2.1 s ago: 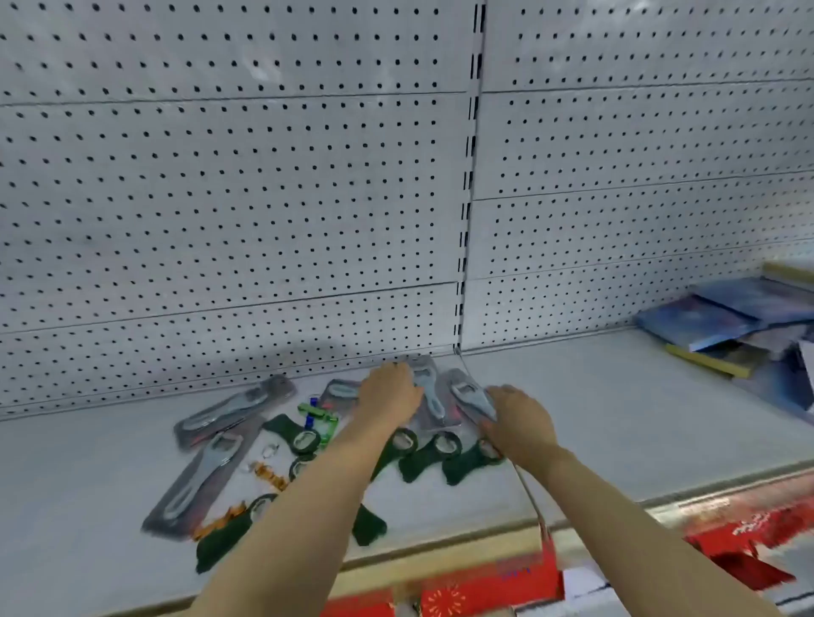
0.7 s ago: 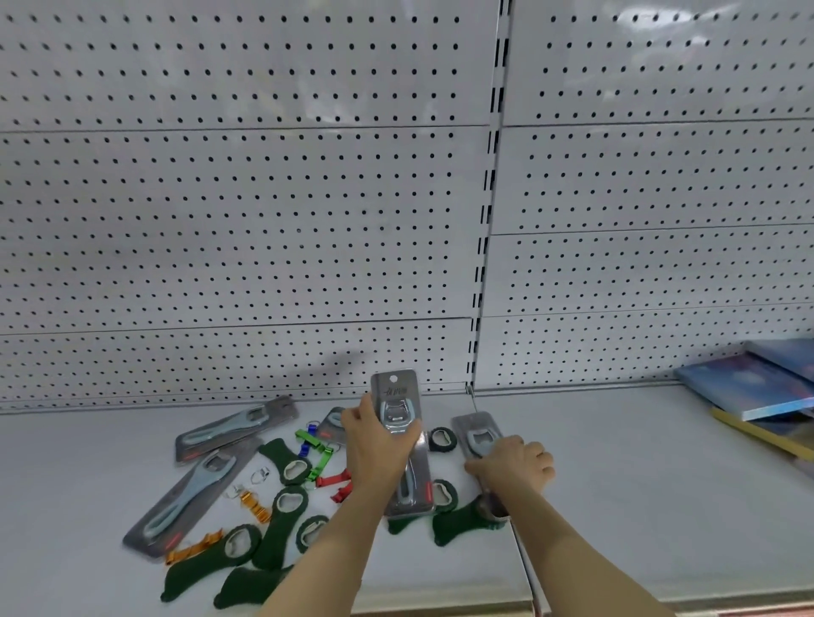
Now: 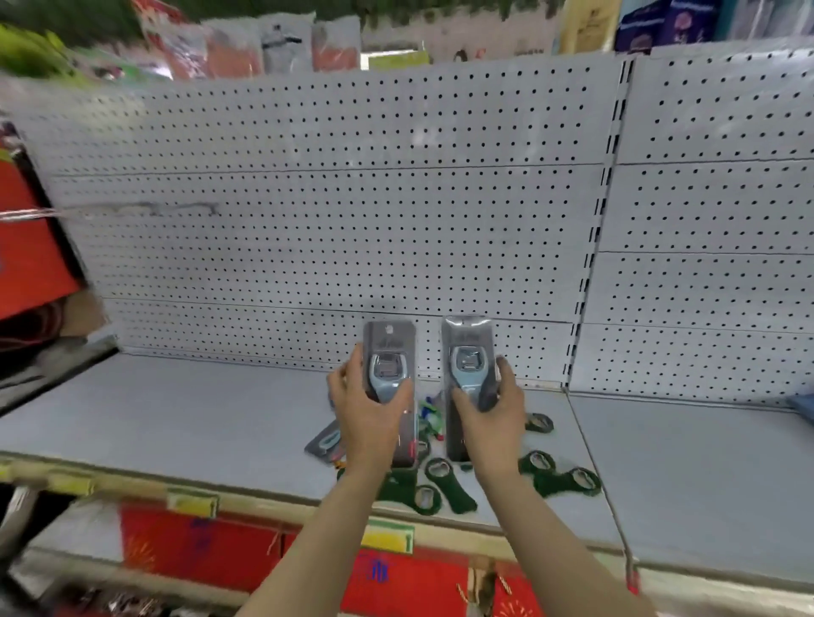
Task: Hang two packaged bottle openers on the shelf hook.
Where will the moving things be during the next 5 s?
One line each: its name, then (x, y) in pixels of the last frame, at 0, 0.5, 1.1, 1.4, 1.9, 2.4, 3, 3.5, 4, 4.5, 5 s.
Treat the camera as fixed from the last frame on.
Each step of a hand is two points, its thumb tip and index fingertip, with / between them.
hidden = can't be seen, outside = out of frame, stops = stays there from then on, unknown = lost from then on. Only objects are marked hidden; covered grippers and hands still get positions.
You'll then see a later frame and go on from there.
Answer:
packaged blue bottle opener: (389, 392) (207, 405) (5, 380) outside outside outside (4, 275) (3, 265) hidden hidden hidden
packaged blue bottle opener: (469, 388) (303, 388) (89, 362) (51, 318) (8, 290) outside outside outside outside outside outside
left hand: (408, 378)/(362, 342) (216, 386)/(150, 352) outside outside outside outside outside outside outside outside outside
right hand: (455, 386)/(498, 355) (286, 394)/(329, 339) (55, 369)/(109, 312) (18, 322)/(65, 271) outside/(20, 250) outside outside outside outside outside (8, 280)/(41, 251)

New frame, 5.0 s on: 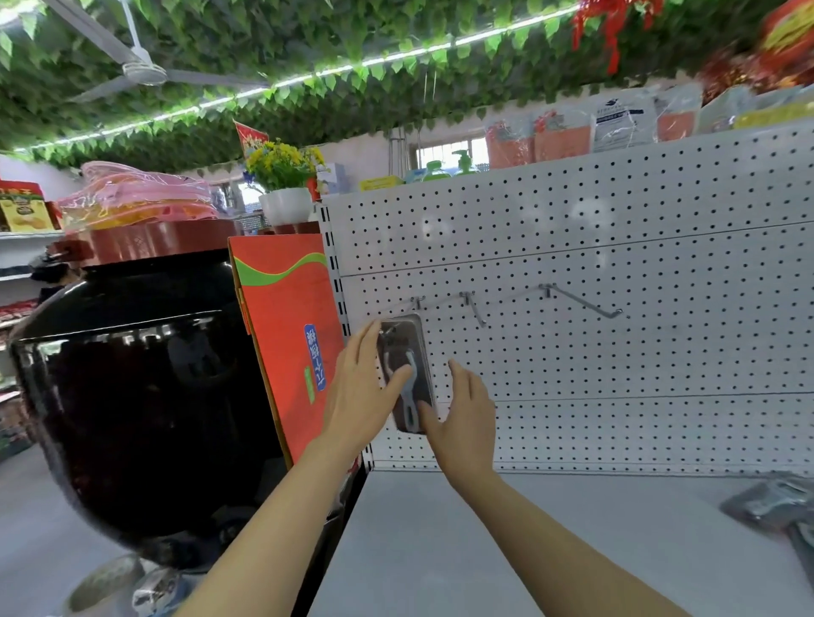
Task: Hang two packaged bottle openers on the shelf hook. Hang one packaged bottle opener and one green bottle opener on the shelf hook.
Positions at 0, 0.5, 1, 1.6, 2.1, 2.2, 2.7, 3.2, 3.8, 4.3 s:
packaged blue bottle opener: (406, 375) (432, 381) stops
left hand: (406, 362)/(376, 317) (489, 430)/(443, 364) (704, 521)/(650, 446) outside outside outside outside outside outside outside
right hand: (424, 398)/(453, 359) (567, 433)/(589, 382) (799, 542)/outside outside outside outside outside outside outside outside

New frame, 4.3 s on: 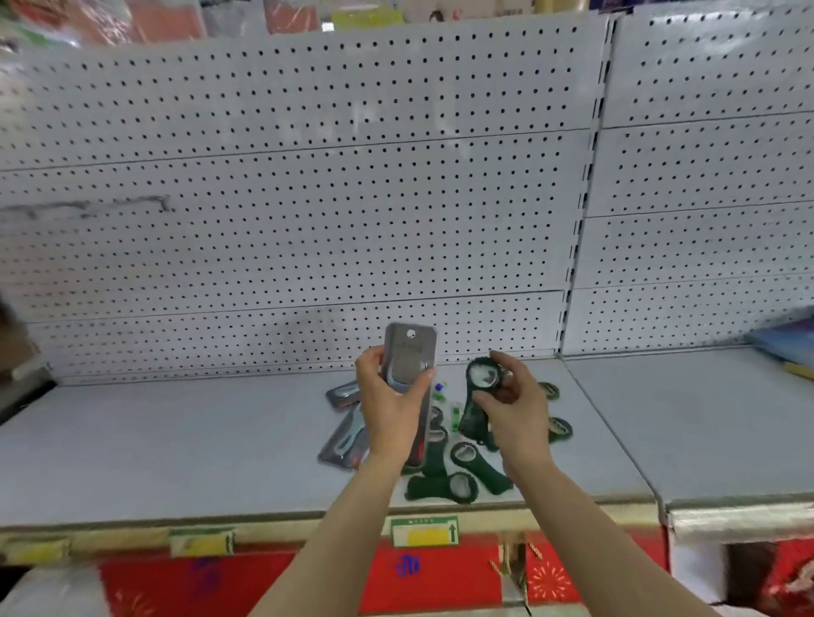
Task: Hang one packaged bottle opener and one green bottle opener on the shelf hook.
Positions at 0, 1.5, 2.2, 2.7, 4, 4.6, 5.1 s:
packaged blue bottle opener: (407, 394) outside outside outside outside stops
green bottle opener: (480, 398) outside outside outside outside outside outside
left hand: (433, 369)/(389, 352) outside outside outside outside outside outside
right hand: (475, 394)/(486, 355) outside outside outside outside outside outside

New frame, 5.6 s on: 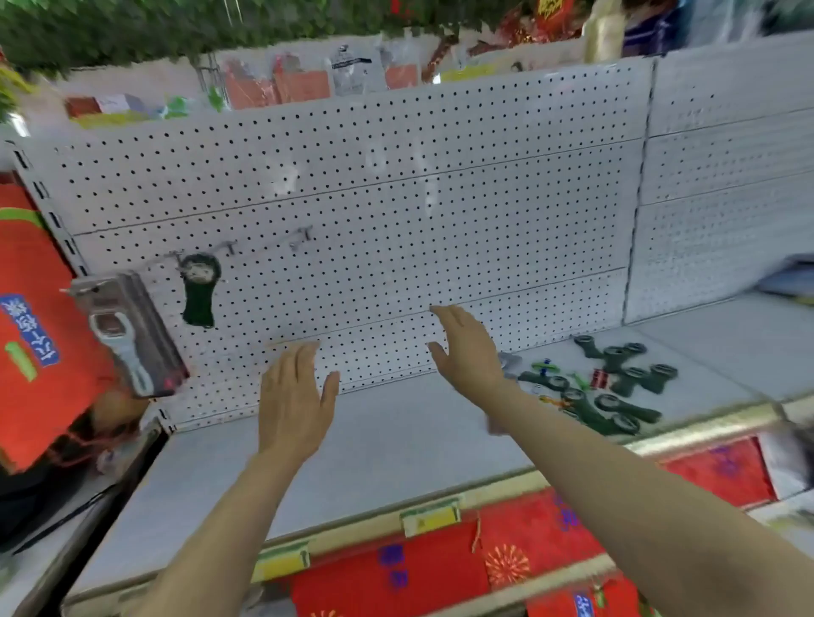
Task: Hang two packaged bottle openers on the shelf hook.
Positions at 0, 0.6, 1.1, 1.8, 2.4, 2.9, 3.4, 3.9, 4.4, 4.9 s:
packaged blue bottle opener: (506, 364) (506, 364) (493, 368) (468, 374) (440, 388) (429, 395) (384, 377) (206, 394) (97, 369) (116, 355)
packaged blue bottle opener: (503, 399) (503, 399) (503, 399) (511, 400) (500, 404) (493, 386) (442, 366) (284, 382) (212, 379) (213, 377)
left hand: (330, 371)/(309, 347) (495, 371)/(481, 356) (517, 375)/(483, 378) (487, 367)/(457, 354) (461, 376)/(430, 368) (437, 387)/(415, 363) (394, 368)/(360, 336) (221, 388)/(172, 348) (110, 356)/(44, 320) (126, 344)/(71, 310)
right hand: (434, 341)/(433, 306) (601, 382)/(601, 350) (589, 393)/(582, 365) (495, 400)/(525, 390) (500, 419)/(521, 393) (492, 388)/(502, 359) (444, 367)/(461, 330) (264, 395)/(304, 345) (177, 397)/(214, 340) (169, 398)/(200, 339)

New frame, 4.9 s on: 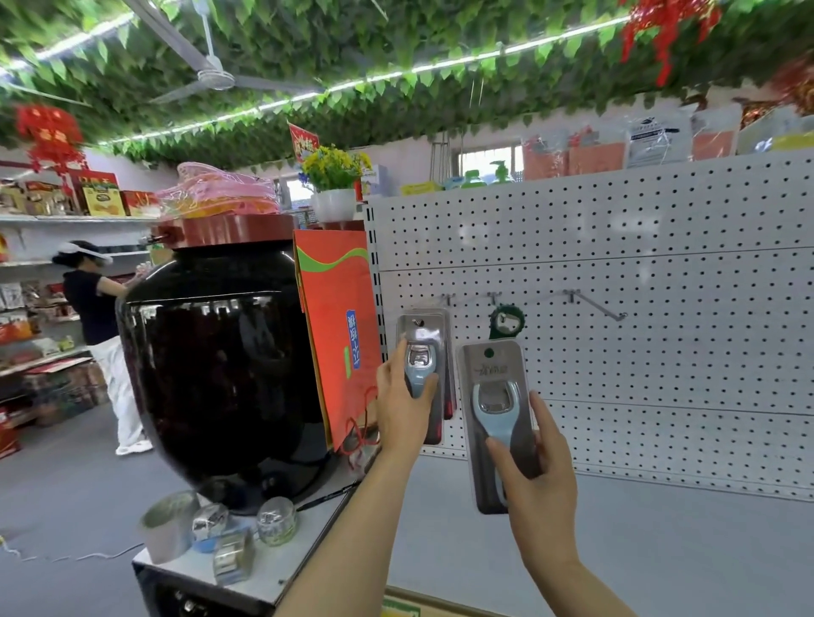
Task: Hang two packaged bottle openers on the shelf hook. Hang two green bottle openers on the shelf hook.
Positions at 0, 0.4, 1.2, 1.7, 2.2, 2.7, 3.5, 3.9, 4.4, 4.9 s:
packaged blue bottle opener: (501, 425) (486, 422) (426, 376) (426, 379) (430, 368) stops
left hand: (433, 372)/(404, 335) (437, 374)/(410, 329) (409, 349)/(397, 305) (416, 352)/(405, 316) (422, 352)/(410, 316) (441, 427)/(426, 391) outside outside outside outside
right hand: (491, 439)/(530, 391) (476, 434)/(515, 388) (419, 379)/(454, 342) (419, 387)/(451, 351) (426, 390)/(453, 349) (525, 423)/(548, 388) outside outside outside outside

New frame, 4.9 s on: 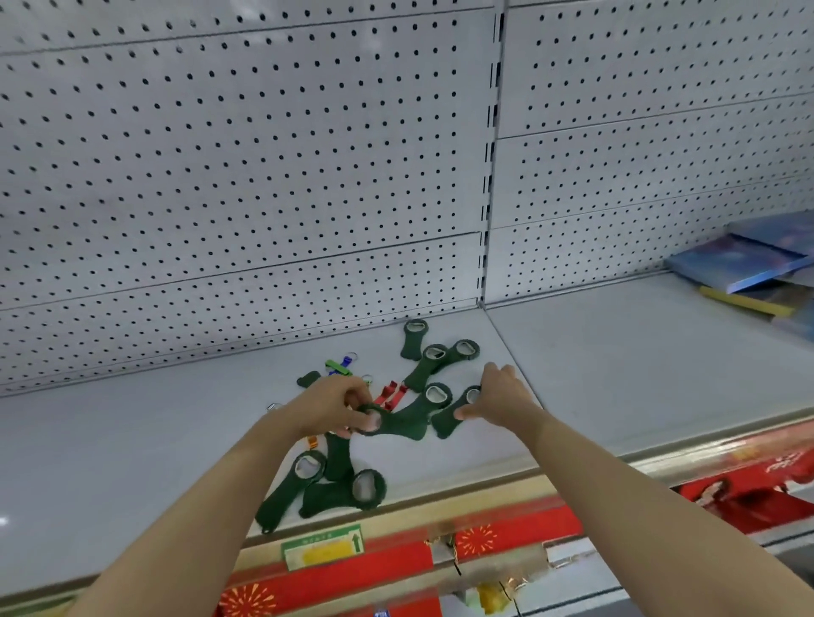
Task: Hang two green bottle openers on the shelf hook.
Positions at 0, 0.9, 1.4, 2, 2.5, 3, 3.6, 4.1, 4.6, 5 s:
green bottle opener: (390, 422) (223, 412) outside outside outside outside outside outside hidden hidden
green bottle opener: (457, 411) (313, 414) outside outside outside outside outside outside outside outside
left hand: (375, 419)/(370, 408) (207, 389)/(205, 362) outside outside outside outside outside outside outside outside
right hand: (452, 413)/(485, 381) (321, 396)/(335, 368) outside outside outside outside outside outside outside outside

